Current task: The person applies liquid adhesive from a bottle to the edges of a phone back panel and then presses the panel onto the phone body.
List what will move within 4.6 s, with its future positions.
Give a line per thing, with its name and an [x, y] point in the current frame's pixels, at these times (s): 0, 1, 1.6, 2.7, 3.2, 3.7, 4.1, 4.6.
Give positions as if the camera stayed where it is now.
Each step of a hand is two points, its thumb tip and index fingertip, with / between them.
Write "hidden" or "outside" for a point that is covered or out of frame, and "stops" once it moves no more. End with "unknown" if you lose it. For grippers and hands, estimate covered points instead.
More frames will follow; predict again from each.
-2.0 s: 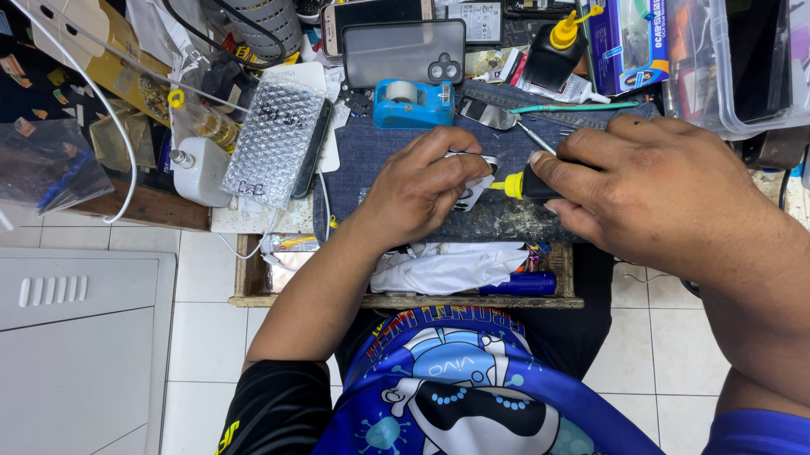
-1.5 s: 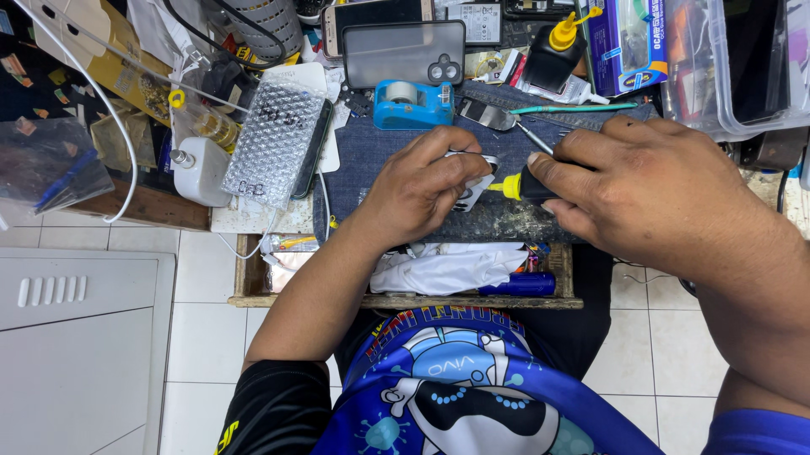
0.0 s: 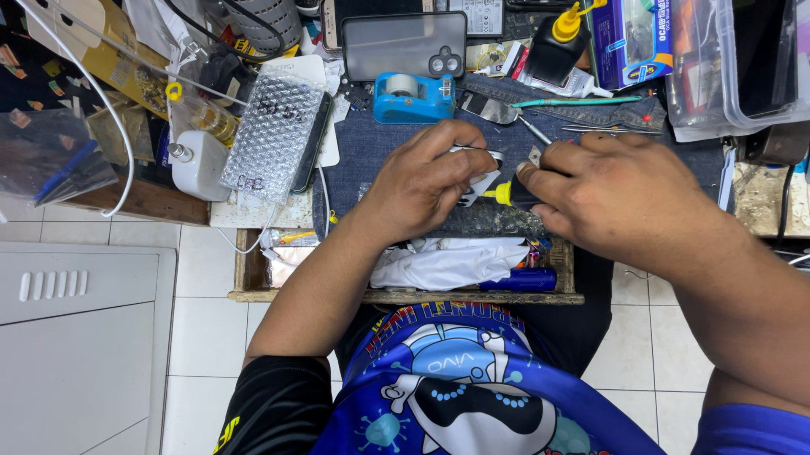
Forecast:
black squeeze bottle with yellow nozzle: [532, 192] [593, 208] [638, 220] [587, 226] [569, 214] [553, 194] [559, 185] [563, 186]
white phone back panel: [476, 181] [475, 151] [492, 180] [430, 179] [417, 167] [414, 166] [415, 163] [424, 167]
smartphone body: [477, 185] [477, 158] [492, 183] [429, 182] [420, 171] [420, 172] [422, 169] [431, 172]
left hand: [468, 178]/[489, 163] [495, 184]/[482, 149] [527, 212]/[520, 162] [472, 215]/[476, 192] [466, 195]/[471, 185] [478, 179]/[472, 177] [484, 173]/[476, 172] [485, 179]/[482, 175]
right hand: [541, 216]/[528, 175] [589, 226]/[608, 181] [635, 234]/[664, 199] [575, 243]/[598, 204] [560, 235]/[575, 198] [557, 218]/[558, 182] [563, 211]/[567, 172] [572, 206]/[561, 174]

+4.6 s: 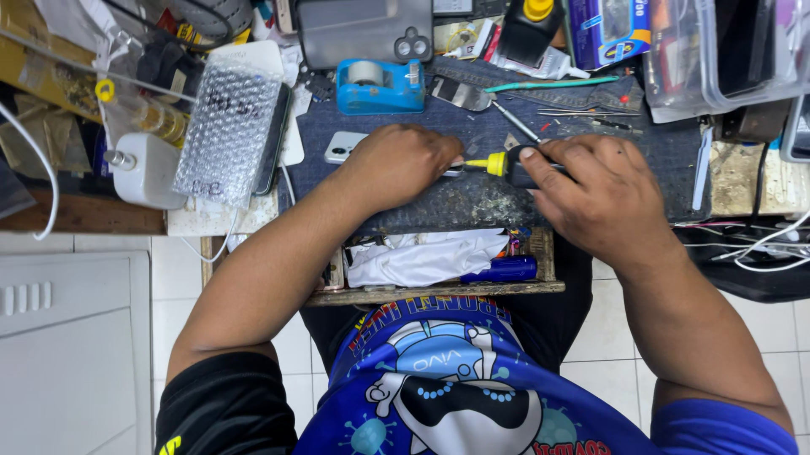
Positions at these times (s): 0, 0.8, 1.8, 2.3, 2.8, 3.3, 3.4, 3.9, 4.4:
black squeeze bottle with yellow nozzle: [529, 167] [536, 156] [518, 149] [533, 146] [519, 148] [515, 142] stops
left hand: [449, 163]/[446, 158] [452, 161]/[451, 153] [453, 152]/[449, 146] [447, 151]/[447, 143] [449, 151]/[450, 143] [454, 149]/[451, 142] stops
right hand: [540, 188]/[525, 154] [534, 184]/[515, 152] [523, 173]/[504, 143] [533, 168]/[517, 137] [523, 168]/[507, 138] [524, 164]/[501, 132] [522, 163]/[500, 131] stops

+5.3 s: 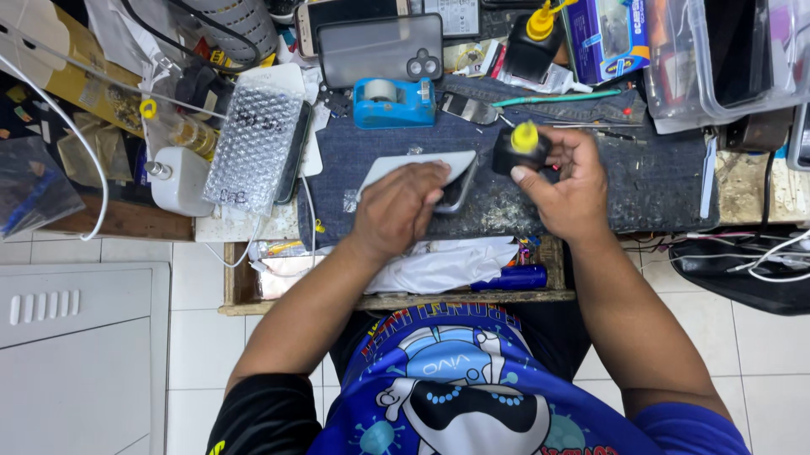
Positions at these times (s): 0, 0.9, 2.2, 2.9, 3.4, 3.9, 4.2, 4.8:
white phone back panel: [419, 173] [452, 195] [439, 194] [445, 197] [450, 191] [451, 186] [474, 203] [465, 188]
smartphone body: [433, 193] [462, 211] [467, 223] [469, 226] [466, 227] [470, 227] [503, 227] [492, 208]
left hand: [441, 185]/[436, 181] [443, 216]/[448, 195] [456, 203]/[461, 195] [451, 193]/[457, 194] [445, 187]/[453, 191] [439, 175]/[447, 183] [484, 212]/[486, 194] [473, 201]/[475, 178]
right hand: [517, 171]/[547, 133] [447, 243]/[491, 149] [420, 253]/[484, 185] [421, 249]/[485, 190] [418, 251]/[485, 196] [434, 250]/[494, 199] [456, 240]/[519, 195] [452, 228]/[502, 183]

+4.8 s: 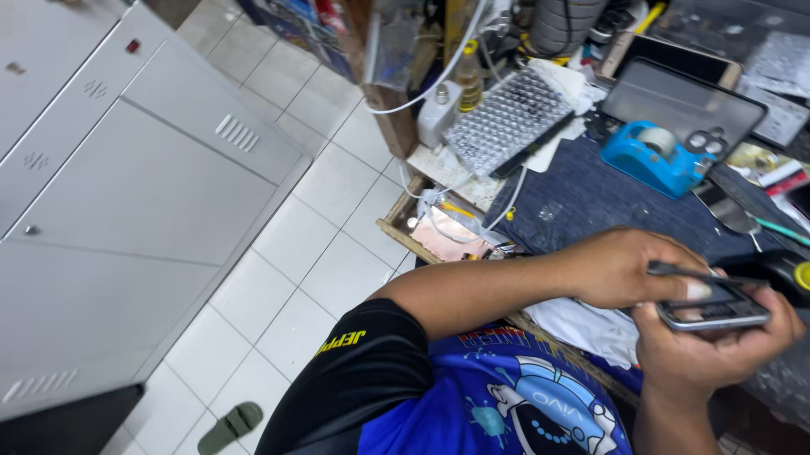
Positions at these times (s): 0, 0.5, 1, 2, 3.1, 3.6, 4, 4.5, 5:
black squeeze bottle with yellow nozzle: [775, 273] [775, 273] [775, 273] [775, 273] [775, 273] [775, 273] [798, 289] [806, 347] [790, 337]
white phone back panel: [690, 273] [692, 272] [709, 264] [713, 276] [703, 252] [685, 269] [674, 260] [681, 276] [690, 276]
smartphone body: [711, 310] [703, 312] [706, 318] [713, 320] [709, 319] [667, 318] [652, 306] [654, 324] [657, 321]
left hand: [694, 290]/[704, 271] [690, 284]/[679, 287] [716, 272]/[702, 283] [703, 293]/[712, 285] [702, 272]/[701, 270] [673, 284]/[676, 282] [664, 278]/[669, 280] [669, 289]/[673, 289] [677, 286]/[666, 290]
right hand: [644, 298]/[747, 297] [638, 304]/[752, 304] [641, 303]/[765, 315] [641, 310]/[766, 319] [642, 322]/[765, 333] [673, 365]/[763, 348] [736, 295]/outside [807, 380]/[801, 335] [789, 363]/[775, 319]

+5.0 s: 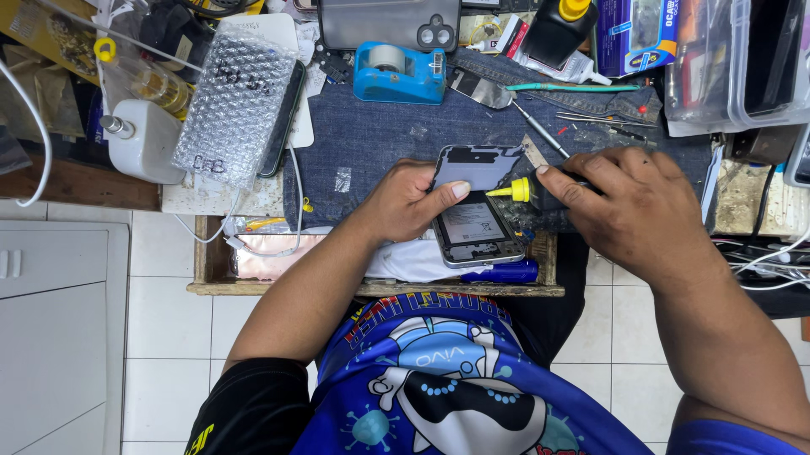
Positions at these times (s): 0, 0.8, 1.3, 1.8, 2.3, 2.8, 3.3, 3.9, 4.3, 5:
black squeeze bottle with yellow nozzle: [552, 190] [554, 185] [550, 181] [547, 176] [545, 170] [540, 167] [542, 157] [560, 136] [605, 123] [589, 130]
white phone back panel: [473, 169] [470, 160] [469, 158] [470, 153] [467, 147] [465, 147] [465, 145] [422, 149] [432, 163] [426, 154]
smartphone body: [471, 225] [470, 221] [471, 223] [474, 220] [477, 217] [478, 216] [478, 213] [444, 205] [454, 213] [452, 201]
left hand: [466, 188]/[467, 191] [461, 183]/[472, 175] [462, 181]/[469, 177] [462, 178]/[469, 177] [461, 173]/[471, 170] [462, 172]/[471, 169] [460, 172]/[472, 167] [433, 166]/[452, 154] [442, 186]/[460, 160] [436, 172]/[452, 147]
right hand: [572, 201]/[545, 172] [573, 203]/[545, 169] [569, 194]/[539, 168] [569, 189]/[535, 165] [557, 186]/[528, 158] [543, 192]/[517, 157] [530, 183]/[510, 151] [555, 161]/[575, 98] [591, 135]/[648, 108] [567, 153]/[607, 132]

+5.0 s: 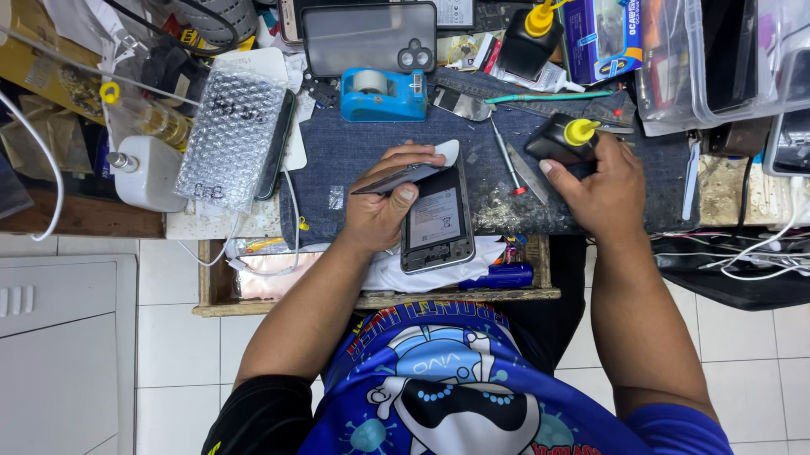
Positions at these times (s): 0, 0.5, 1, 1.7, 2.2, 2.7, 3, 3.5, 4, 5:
white phone back panel: [408, 173] [460, 214] [455, 201] [455, 184] [460, 184] [461, 164] [453, 163] [420, 201] [417, 196] [412, 195]
smartphone body: [435, 216] [481, 257] [474, 215] [457, 214] [456, 215] [464, 215] [465, 218] stops
left hand: [418, 189]/[432, 165] [471, 231]/[479, 211] [453, 259]/[456, 164] [459, 171]/[462, 154] [463, 168]/[462, 159] [462, 154]/[459, 157] [453, 155]/[458, 162] [450, 147]/[451, 157] [439, 146]/[442, 155] [427, 141]/[431, 151]
right hand: [547, 163]/[583, 141] [523, 198]/[489, 167] [478, 201]/[500, 128] [456, 205]/[474, 128] [456, 208]/[473, 133] [464, 200]/[478, 137] [467, 198]/[476, 139] [475, 196]/[480, 138] [477, 197]/[479, 138] [485, 196]/[486, 137]

